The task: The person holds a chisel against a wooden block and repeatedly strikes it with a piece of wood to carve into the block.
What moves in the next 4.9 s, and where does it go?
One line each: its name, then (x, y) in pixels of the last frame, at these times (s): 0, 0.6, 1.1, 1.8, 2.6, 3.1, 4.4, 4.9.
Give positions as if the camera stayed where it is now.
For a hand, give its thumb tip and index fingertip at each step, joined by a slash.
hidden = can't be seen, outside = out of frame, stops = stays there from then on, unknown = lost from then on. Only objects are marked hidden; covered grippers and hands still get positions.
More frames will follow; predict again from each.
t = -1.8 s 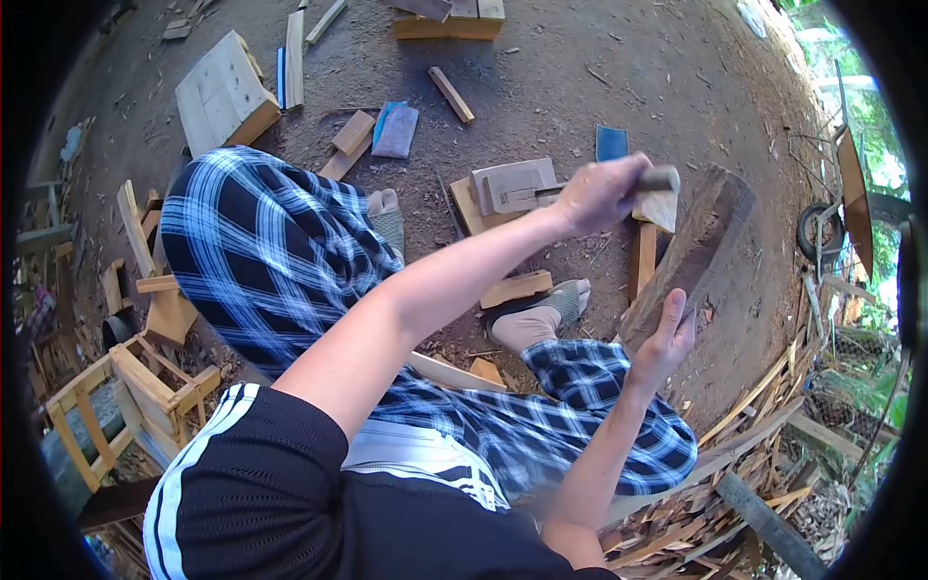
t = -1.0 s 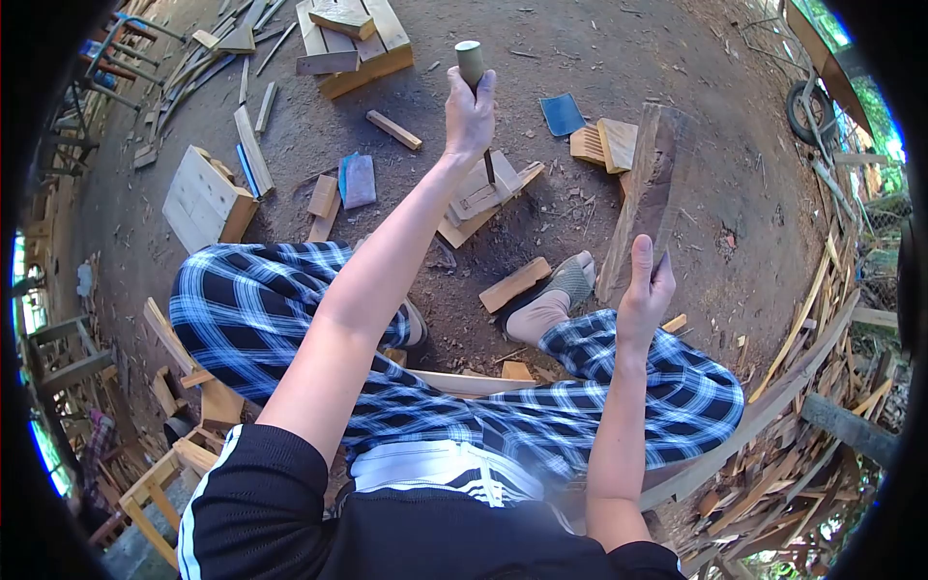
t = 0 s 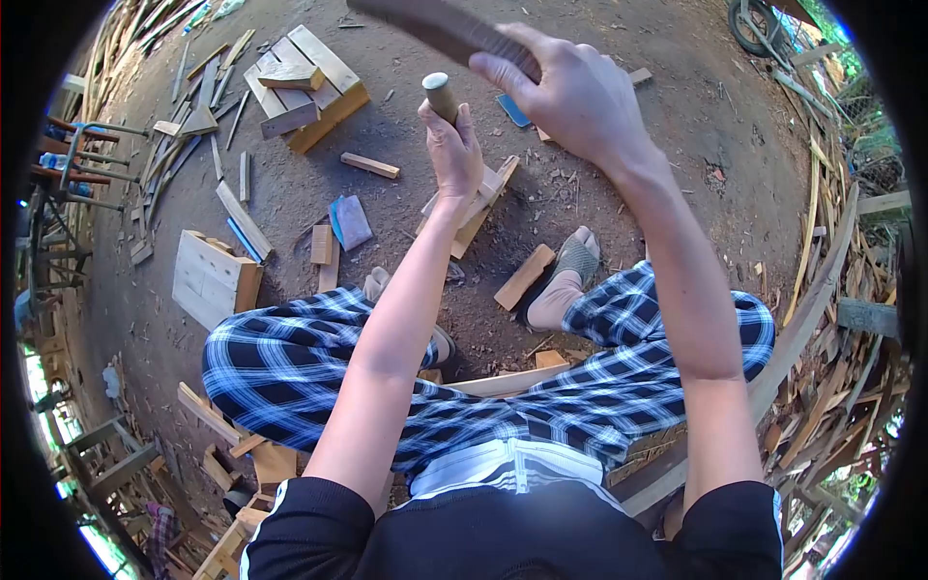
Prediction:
wooden-handled chisel: (448, 119) (446, 125) (410, 153) (415, 153) (434, 135) (424, 133) (390, 149) (400, 147)
long dark wooden striking stick: (457, 32) (515, 74) (595, 160) (578, 163) (549, 154) (418, 62) (543, 172) (535, 173)
left hand: (463, 106)/(446, 102) (463, 107)/(441, 103) (404, 103)/(411, 126) (398, 110)/(381, 118) (444, 105)/(413, 110) (438, 115)/(409, 113) (383, 109)/(345, 121) (395, 105)/(353, 117)
right hand: (480, 69)/(505, 42) (538, 102)/(540, 85) (608, 187)/(606, 180) (590, 190)/(596, 184) (569, 170)/(561, 163) (438, 110)/(459, 75) (558, 192)/(554, 191) (550, 195)/(548, 193)

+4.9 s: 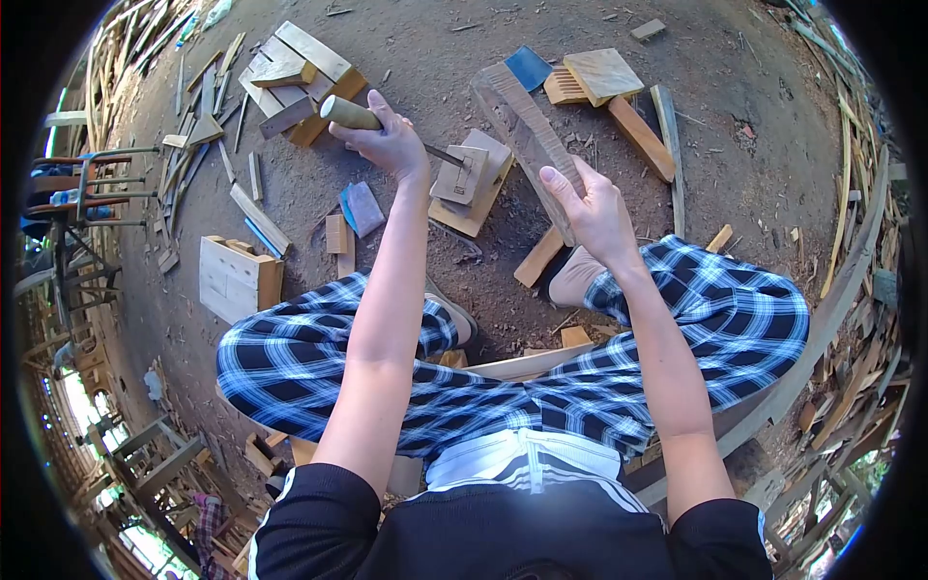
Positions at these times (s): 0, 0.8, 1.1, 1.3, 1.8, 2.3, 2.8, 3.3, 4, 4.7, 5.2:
wooden-handled chisel: (389, 133) (395, 122) (392, 123) (392, 122) (389, 132) (378, 152) (391, 143) (392, 142) (396, 145) (376, 178) (385, 170)
long dark wooden striking stick: (532, 145) (388, 47) (313, 93) (332, 102) (390, 104) (522, 158) (518, 160) (520, 160) (279, 111) (503, 155) (536, 148)
left hand: (374, 91)/(336, 111) (399, 89)/(368, 103) (405, 104)/(368, 105) (405, 106)/(364, 105) (387, 103)/(351, 109) (347, 114)/(361, 127) (376, 95)/(387, 127) (381, 96)/(391, 128) (394, 110)/(393, 108) (330, 151)/(358, 167) (344, 136)/(375, 159)
right hand: (548, 169)/(551, 165) (384, 76)/(412, 36) (365, 124)/(366, 74) (356, 123)/(366, 73) (414, 153)/(423, 106) (535, 183)/(539, 173) (532, 184)/(538, 173) (533, 184)/(543, 174) (319, 143)/(328, 81) (522, 191)/(534, 166) (546, 180)/(556, 166)

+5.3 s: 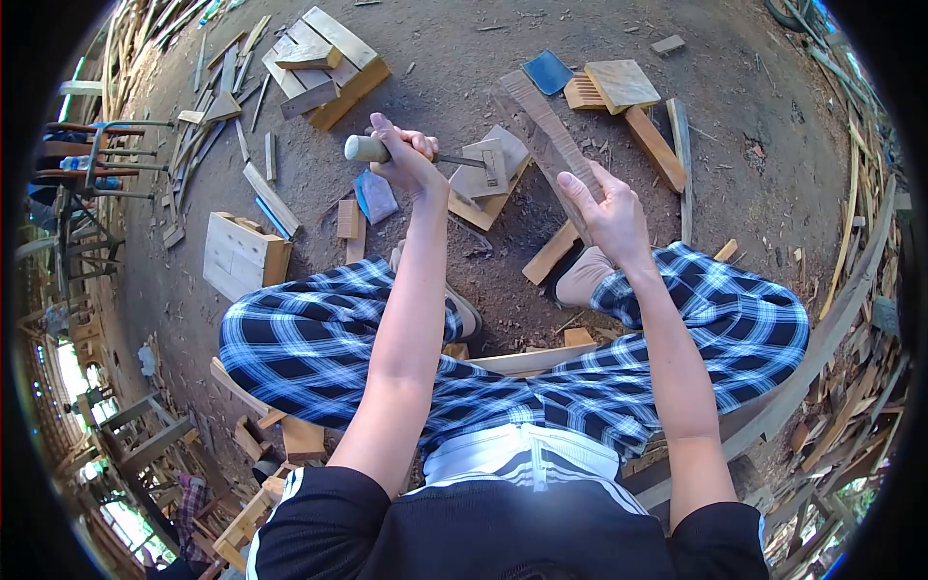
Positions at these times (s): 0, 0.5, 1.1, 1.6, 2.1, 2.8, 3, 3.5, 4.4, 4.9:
wooden-handled chisel: (409, 154) (426, 143) (412, 148) (400, 148) (409, 152) (409, 151) (409, 151) (409, 151) (412, 153) (422, 149)
long dark wooden striking stick: (555, 145) (390, 55) (416, 122) (555, 143) (552, 151) (387, 108) (384, 112) (492, 136) (539, 152) (529, 152)
left hand: (371, 116)/(400, 142) (413, 109)/(425, 119) (407, 110)/(415, 120) (364, 109)/(388, 137) (374, 113)/(399, 139) (455, 119)/(453, 120) (441, 116)/(455, 107) (388, 114)/(408, 133) (384, 112)/(403, 140) (411, 103)/(422, 130)
right hand: (564, 176)/(572, 166) (431, 109)/(436, 50) (448, 161)/(460, 119) (571, 163)/(562, 166) (566, 170)/(560, 176) (450, 161)/(451, 95) (437, 167)/(432, 96) (519, 183)/(530, 145) (556, 188)/(568, 168) (547, 185)/(560, 164)

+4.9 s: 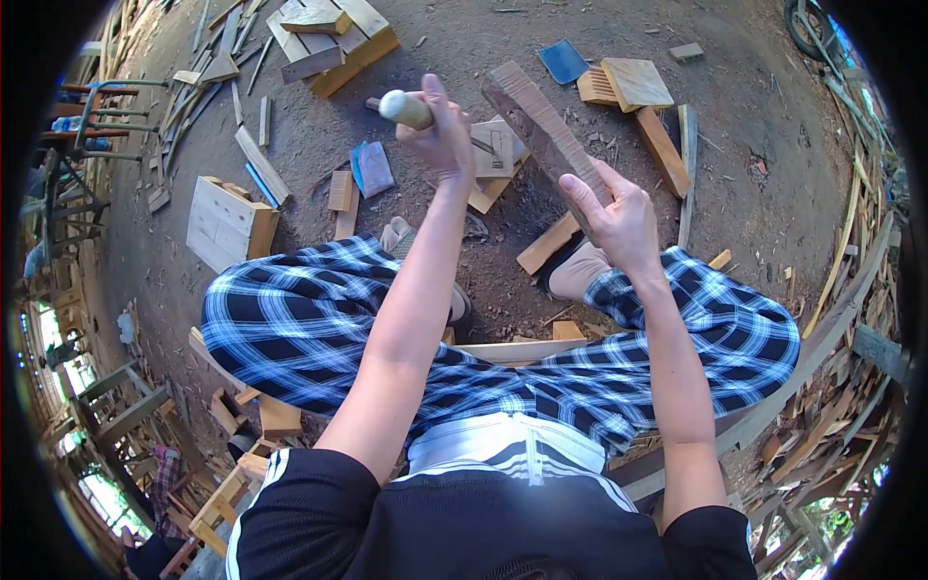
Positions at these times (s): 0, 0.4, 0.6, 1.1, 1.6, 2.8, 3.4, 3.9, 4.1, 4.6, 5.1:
wooden-handled chisel: (435, 125) (431, 124) (428, 124) (423, 123) (419, 124) hidden (413, 128) (431, 123) stops
long dark wooden striking stick: (548, 141) (418, 103) (397, 97) (514, 121) (577, 134) (397, 77) (574, 132) (593, 149) (587, 152) (579, 156) (571, 154)
left hand: (430, 75)/(437, 104) (417, 104)/(434, 84) (423, 102)/(439, 83) (406, 78)/(417, 102) (396, 75)/(408, 102) (457, 93)/(456, 90) (389, 81)/(404, 104) (418, 72)/(427, 99) stops
right hand: (565, 177)/(577, 156) (476, 153)/(479, 69) (460, 165)/(467, 82) (549, 177)/(557, 140) (597, 173)/(594, 162) (454, 141)/(452, 66) (599, 154)/(553, 164) (604, 177)/(584, 177) (593, 181)/(583, 185) (582, 182)/(580, 188) (571, 187)/(576, 193)

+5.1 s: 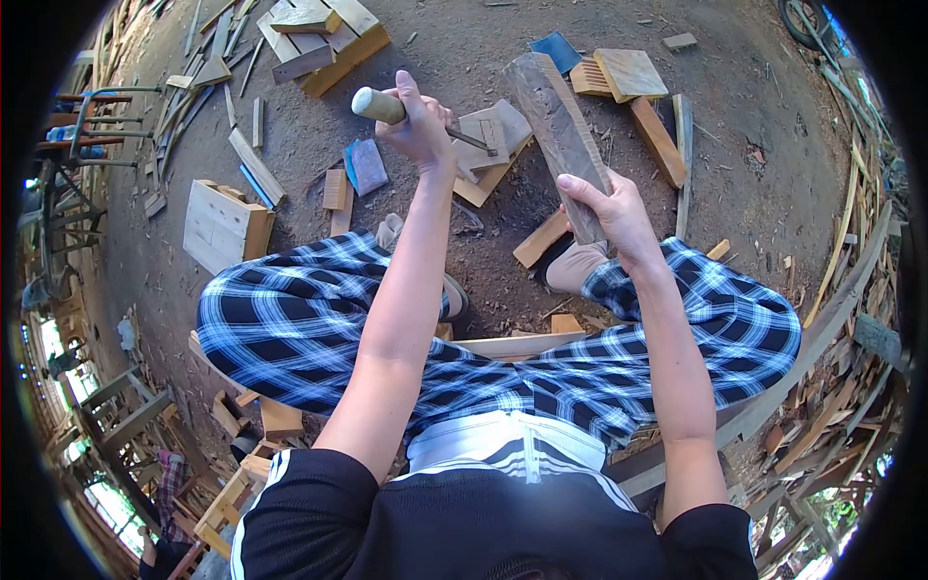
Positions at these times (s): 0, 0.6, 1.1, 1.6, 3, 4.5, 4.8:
wooden-handled chisel: (416, 120) (416, 119) (417, 114) (444, 112) (399, 136) (414, 127) (435, 123)
long dark wooden striking stick: (563, 145) (562, 148) (559, 149) (396, 65) (568, 133) (559, 136) (538, 107)
left hand: (401, 71)/(413, 95) (403, 68)/(414, 91) (408, 65)/(417, 90) (461, 78)/(464, 82) (353, 100)/(379, 124) (396, 79)/(411, 104) (434, 75)/(440, 94)
right hand: (564, 178)/(569, 184) (563, 180)/(570, 187) (558, 183)/(567, 187) (446, 112)/(460, 49) (585, 163)/(579, 152) (575, 165)/(573, 152) (567, 146)/(564, 117)

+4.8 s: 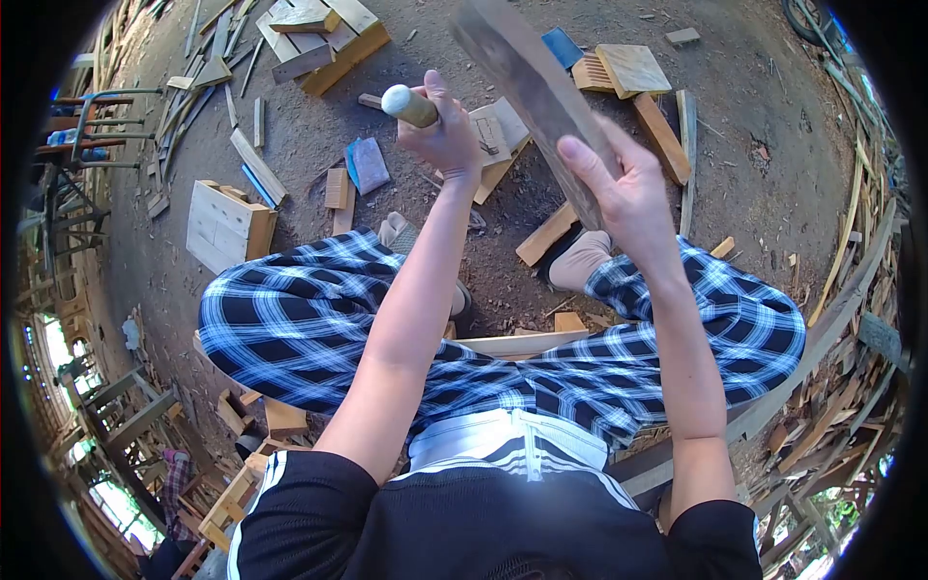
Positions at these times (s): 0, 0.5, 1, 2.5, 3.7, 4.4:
wooden-handled chisel: (434, 122) (453, 123) (420, 114) hidden (393, 148) (400, 133)
long dark wooden striking stick: (536, 104) (414, 59) (519, 108) (398, 88) (568, 135) (576, 145)
left hand: (432, 74)/(438, 93) (485, 88)/(476, 83) (409, 66)/(418, 87) (426, 96)/(443, 88) (339, 121)/(370, 137) (350, 91)/(384, 117)
right hand: (566, 144)/(563, 114) (477, 142)/(472, 49) (550, 158)/(554, 120) (447, 131)/(455, 42) (588, 157)/(577, 154) (593, 165)/(579, 175)

